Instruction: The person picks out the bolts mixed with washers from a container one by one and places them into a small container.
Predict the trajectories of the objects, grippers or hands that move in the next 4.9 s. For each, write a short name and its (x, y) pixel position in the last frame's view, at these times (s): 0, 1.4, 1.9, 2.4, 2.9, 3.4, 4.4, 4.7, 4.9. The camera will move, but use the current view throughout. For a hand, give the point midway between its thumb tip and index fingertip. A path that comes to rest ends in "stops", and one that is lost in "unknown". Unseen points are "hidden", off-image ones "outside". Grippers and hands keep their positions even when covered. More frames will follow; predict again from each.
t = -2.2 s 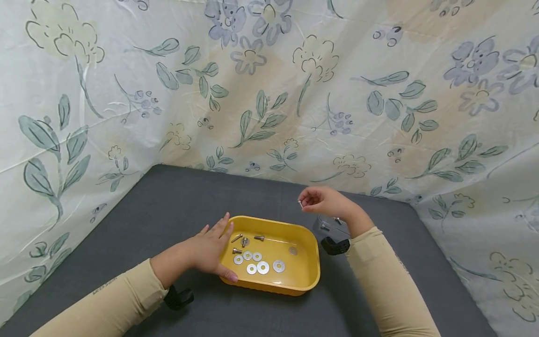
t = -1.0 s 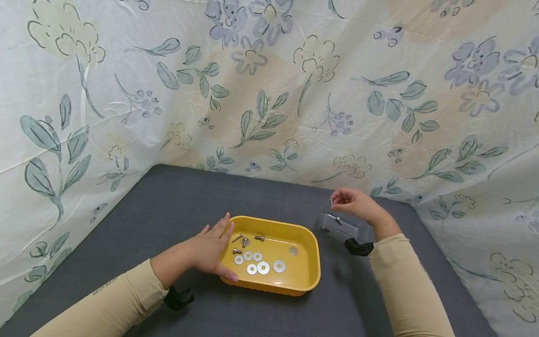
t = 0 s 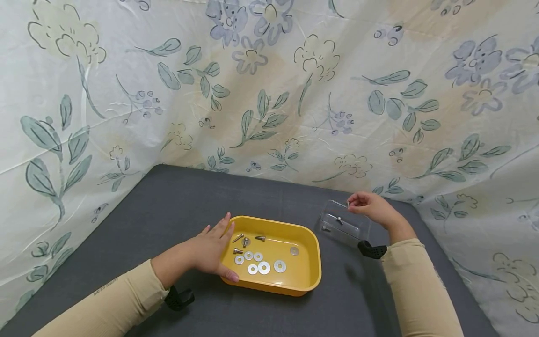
small silver bolt: (349, 207) (328, 218) stops
right hand: (350, 207) (344, 204) (326, 205) (307, 209) (288, 218) (276, 224) (265, 243) (261, 244) (259, 246)

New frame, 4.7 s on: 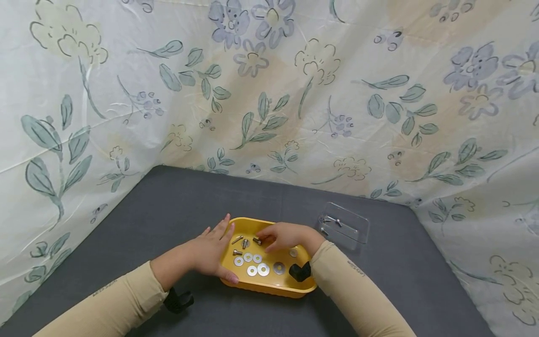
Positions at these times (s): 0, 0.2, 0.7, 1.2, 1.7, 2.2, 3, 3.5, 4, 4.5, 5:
small silver bolt: (257, 241) (255, 243) (251, 243) (251, 251) (255, 253) (258, 251) (263, 235) (271, 226) (283, 220) (301, 215) (317, 211)
right hand: (261, 246) (259, 248) (256, 251) (253, 255) (255, 256) (258, 255) (264, 238) (272, 230) (285, 223) (302, 216) (318, 213)

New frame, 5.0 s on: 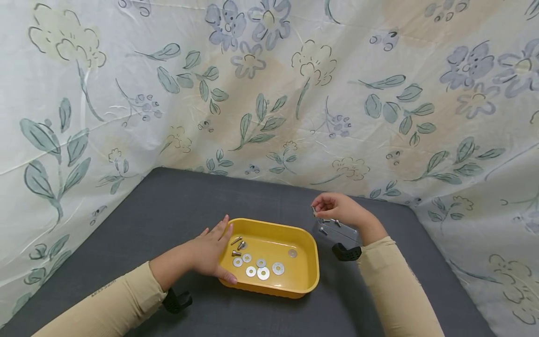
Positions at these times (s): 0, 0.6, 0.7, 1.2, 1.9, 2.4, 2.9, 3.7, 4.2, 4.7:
small silver bolt: (315, 211) (334, 211) (337, 212) (341, 216) (343, 218) hidden hidden hidden (352, 238) (352, 238)
right hand: (316, 213) (335, 214) (338, 214) (343, 217) (345, 217) (342, 215) (329, 211) (290, 217) (268, 225) (250, 238)

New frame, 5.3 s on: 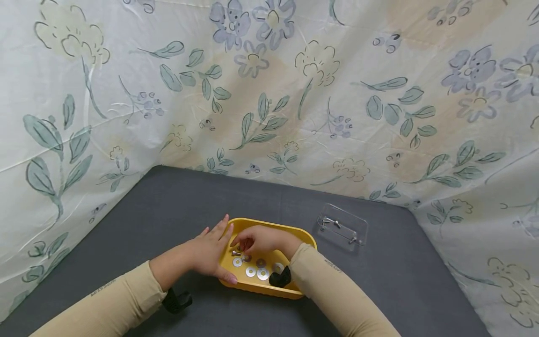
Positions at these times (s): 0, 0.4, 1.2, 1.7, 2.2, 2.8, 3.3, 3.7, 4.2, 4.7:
small silver bolt: (236, 254) (236, 253) (244, 249) (245, 238) (251, 226) (267, 217) (287, 210) (304, 207) (323, 207) (336, 211)
right hand: (240, 253) (238, 257) (244, 253) (246, 242) (252, 230) (268, 221) (288, 214) (305, 211) (324, 211) (338, 213)

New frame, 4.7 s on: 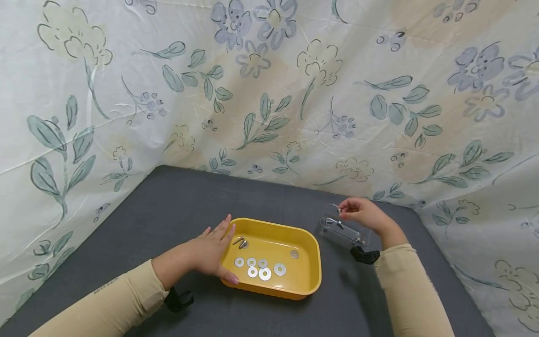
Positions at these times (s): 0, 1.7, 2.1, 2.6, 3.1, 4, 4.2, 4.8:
small silver bolt: (339, 212) (332, 225) hidden hidden hidden hidden hidden hidden
right hand: (341, 214) (347, 213) (338, 209) (317, 210) (292, 214) (254, 235) (249, 240) (247, 248)

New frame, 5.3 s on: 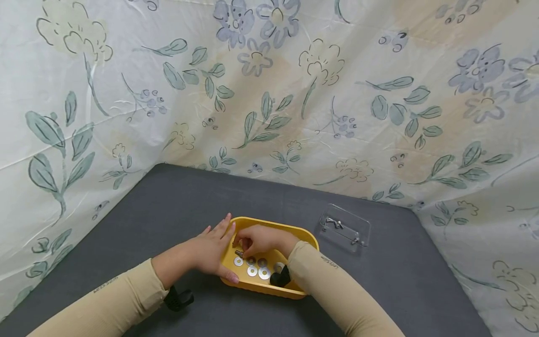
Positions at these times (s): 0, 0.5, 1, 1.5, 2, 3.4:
small silver bolt: (239, 253) (240, 252) (244, 248) (253, 234) (268, 223) (334, 215)
right hand: (241, 253) (241, 256) (246, 252) (254, 238) (268, 227) (334, 217)

